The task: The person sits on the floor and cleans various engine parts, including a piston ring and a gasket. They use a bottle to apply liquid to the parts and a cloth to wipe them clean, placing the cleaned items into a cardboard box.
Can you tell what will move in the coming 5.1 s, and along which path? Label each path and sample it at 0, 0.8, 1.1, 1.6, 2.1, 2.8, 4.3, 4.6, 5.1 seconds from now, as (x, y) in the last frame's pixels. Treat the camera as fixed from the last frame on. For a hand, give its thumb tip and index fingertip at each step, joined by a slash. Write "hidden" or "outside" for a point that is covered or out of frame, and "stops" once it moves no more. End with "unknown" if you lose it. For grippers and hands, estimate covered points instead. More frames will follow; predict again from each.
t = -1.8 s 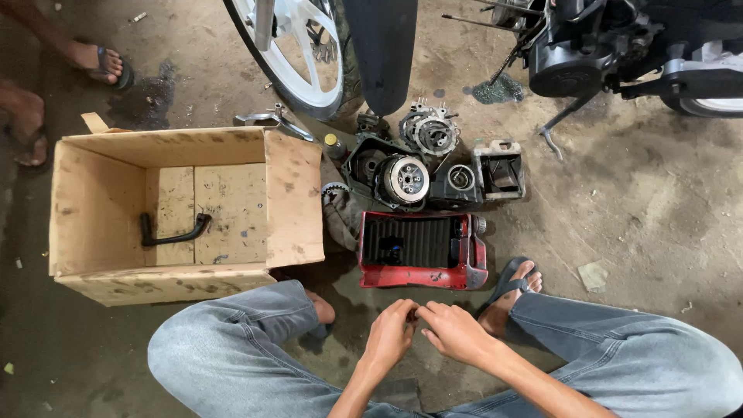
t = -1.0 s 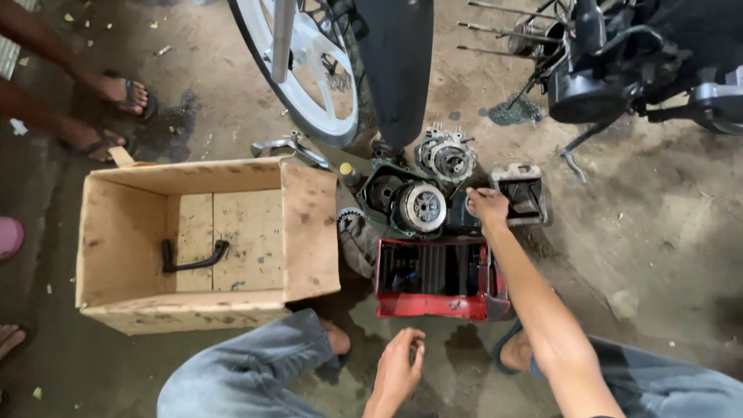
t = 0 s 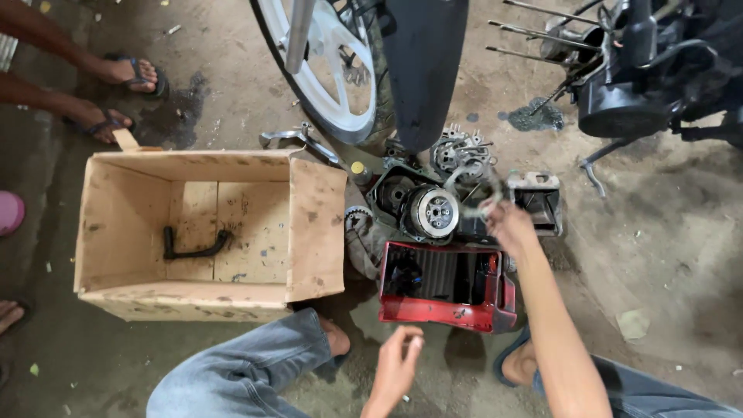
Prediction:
silver toothed metal ring: (474, 189) (390, 303) (390, 304) (397, 306) (441, 311) (440, 321) (448, 291) (444, 295) (440, 297)
plastic bottle with yellow cap: (362, 178) (362, 178) (363, 176) (400, 177) (492, 354) (478, 368) (483, 325) (480, 322) (498, 320)
left hand: (417, 344)/(421, 336) (382, 320)/(383, 310) (377, 319)/(381, 308) (384, 316)/(385, 296) (422, 302)/(428, 289) (422, 309)/(433, 300) (431, 289)/(436, 265) (433, 280)/(439, 270) (424, 284)/(427, 268)
right hand: (494, 205)/(489, 202) (367, 192)/(379, 155) (357, 184)/(363, 157) (399, 185)/(414, 153) (461, 361)/(457, 311) (447, 370)/(443, 326) (459, 325)/(459, 284) (459, 320)/(461, 279) (474, 313)/(482, 278)

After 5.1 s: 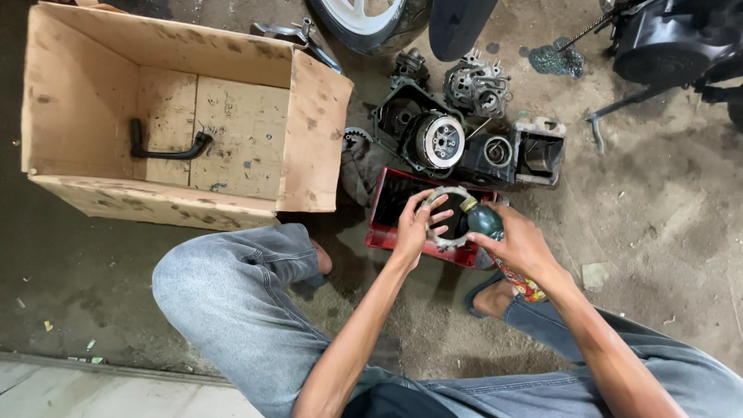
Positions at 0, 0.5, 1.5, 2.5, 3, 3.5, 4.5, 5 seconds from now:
silver toothed metal ring: (448, 217) (446, 215) (435, 206) (426, 227) (420, 236) (415, 237) (435, 215) (441, 216)
plastic bottle with yellow cap: (502, 244) (505, 246) (513, 237) (540, 215) stops
grey cloth rag: (359, 173) (359, 173) (359, 173) (359, 173) (353, 176) (432, 190) (453, 214) (465, 215)
left hand: (427, 207)/(431, 192) (422, 207)/(428, 193) (425, 220)/(409, 191) (404, 212)/(413, 214) (400, 231)/(400, 220) (400, 224)/(401, 209) (424, 206)/(426, 205) (437, 216)/(438, 217)
right hand: (473, 239)/(486, 208) (479, 241)/(490, 208) (500, 242)/(517, 216) (462, 163)/(483, 151) (354, 202)/(355, 191) (473, 192)/(477, 177) (439, 207)/(443, 189) (450, 212)/(455, 195)

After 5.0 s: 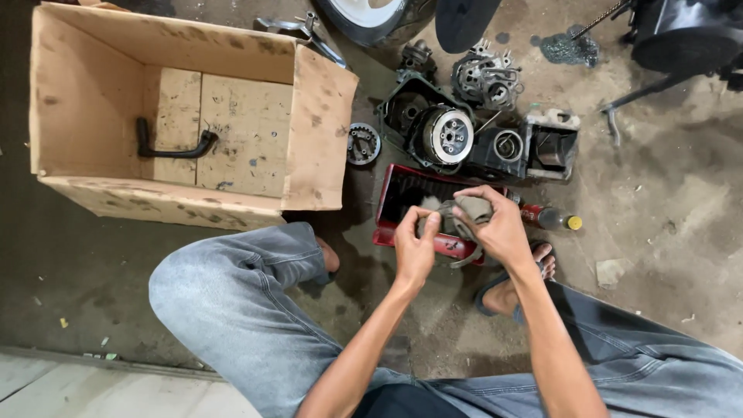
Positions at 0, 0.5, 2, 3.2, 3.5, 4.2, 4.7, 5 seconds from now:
grey cloth rag: (467, 217) (466, 219) (461, 216) (477, 231) (474, 235) (472, 235) (478, 232) (475, 237)
left hand: (437, 218)/(438, 220) (434, 217)/(436, 220) (417, 206)/(418, 209) (415, 201)/(420, 203) (406, 201)/(411, 201) (427, 201)/(432, 198) (430, 205)/(435, 204) (409, 193)/(413, 195)
right hand: (451, 214)/(456, 197) (448, 217)/(455, 199) (454, 210)/(463, 199) (460, 214)/(468, 217) (454, 215)/(459, 222) (456, 220)/(463, 219) (461, 210)/(466, 213) (472, 213)/(473, 214)

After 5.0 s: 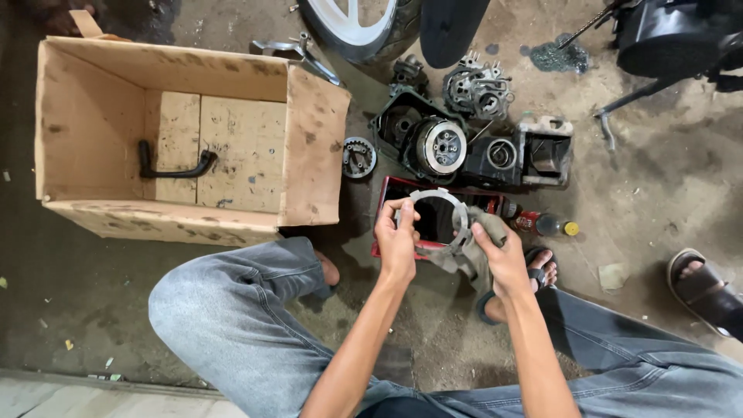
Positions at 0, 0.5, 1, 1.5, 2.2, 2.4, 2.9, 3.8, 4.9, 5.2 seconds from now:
silver toothed metal ring: (437, 219) (442, 230) (428, 215) (437, 224) (437, 218) (436, 216) (442, 219) (445, 218) (448, 219) (441, 205)
grey cloth rag: (474, 246) (468, 239) (473, 242) (462, 255) (455, 250) (454, 247) (466, 238) (458, 250) (482, 232) (453, 261)
left hand: (407, 204)/(411, 206) (442, 218)/(440, 215) (402, 198)/(405, 202) (412, 210)/(415, 213) (409, 208)/(415, 210) (408, 207)/(414, 210) (417, 208)/(422, 211) (432, 211)/(435, 210) (434, 199)/(440, 186) (408, 192)/(415, 184)
right hand: (469, 222)/(471, 223) (447, 223)/(455, 227) (482, 226)/(479, 218) (447, 229)/(450, 238) (451, 235)/(452, 218) (445, 240)/(451, 220) (457, 214)/(458, 208) (452, 218)/(449, 227) (478, 201)/(464, 199) (457, 234)/(452, 231)

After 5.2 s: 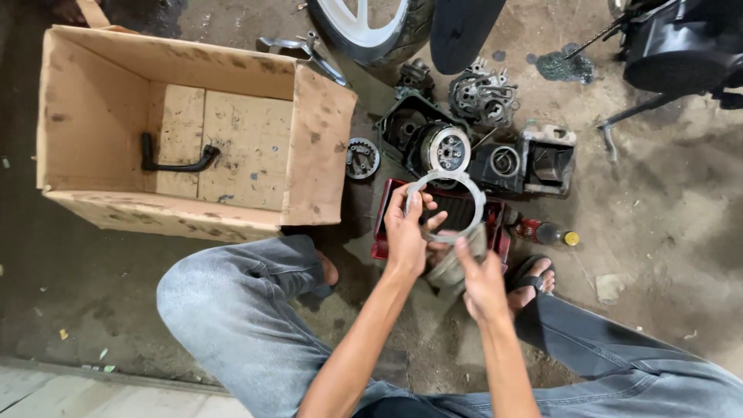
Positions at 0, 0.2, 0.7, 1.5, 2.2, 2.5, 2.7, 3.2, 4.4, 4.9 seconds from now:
silver toothed metal ring: (446, 207) (449, 204) (398, 199) (257, 169) (264, 183) stops
grey cloth rag: (456, 262) (466, 255) (446, 292) (449, 299) (453, 281) (441, 267) (423, 276) (391, 280) stops
dark metal engine gasket: (483, 100) (483, 100) (483, 100) (483, 100) (483, 100) (483, 100) (483, 100) (483, 100) (452, 193) (425, 199)
left hand: (414, 193)/(420, 184) (416, 198)/(422, 189) (367, 194)/(369, 194) (235, 171)/(231, 164) (369, 206)/(369, 193) (420, 285)/(426, 266) (402, 286)/(402, 281) (370, 296)/(368, 279) (429, 210)/(423, 204) (411, 203)/(411, 188)
right hand: (460, 236)/(456, 233) (467, 228)/(459, 231) (463, 253)/(451, 248) (468, 264)/(449, 265) (467, 261)/(453, 253) (445, 260)/(437, 260) (478, 193)/(476, 190) (495, 122)/(495, 129) (471, 213)/(475, 207) (521, 232)/(557, 239)

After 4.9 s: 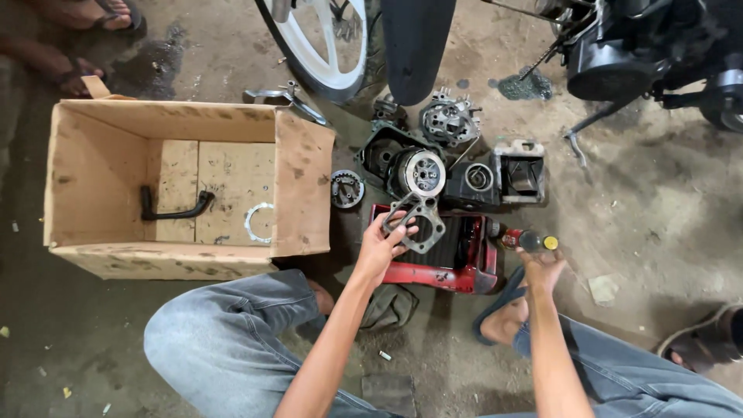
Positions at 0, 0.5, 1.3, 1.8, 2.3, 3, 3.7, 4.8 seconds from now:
plastic bottle with yellow cap: (528, 240) (551, 230) (462, 255) (472, 254) (480, 265) (506, 256) (515, 245) (552, 242)
dark metal engine gasket: (416, 223) (417, 224) (421, 224) (432, 229) (425, 225) (426, 237) (432, 243) (422, 234)
left hand: (404, 228)/(402, 214) (410, 240)/(405, 213) (407, 229)/(414, 211) (420, 236)/(426, 221) (415, 233)/(415, 212) (414, 237)/(420, 217) (417, 237)/(428, 224) (402, 226)/(414, 218)
right hand: (519, 246)/(556, 250) (542, 221)/(573, 217) (451, 276)/(451, 230) (461, 273)/(456, 228) (469, 283)/(463, 240) (491, 272)/(490, 226) (497, 259)/(501, 219) (543, 246)/(576, 237)

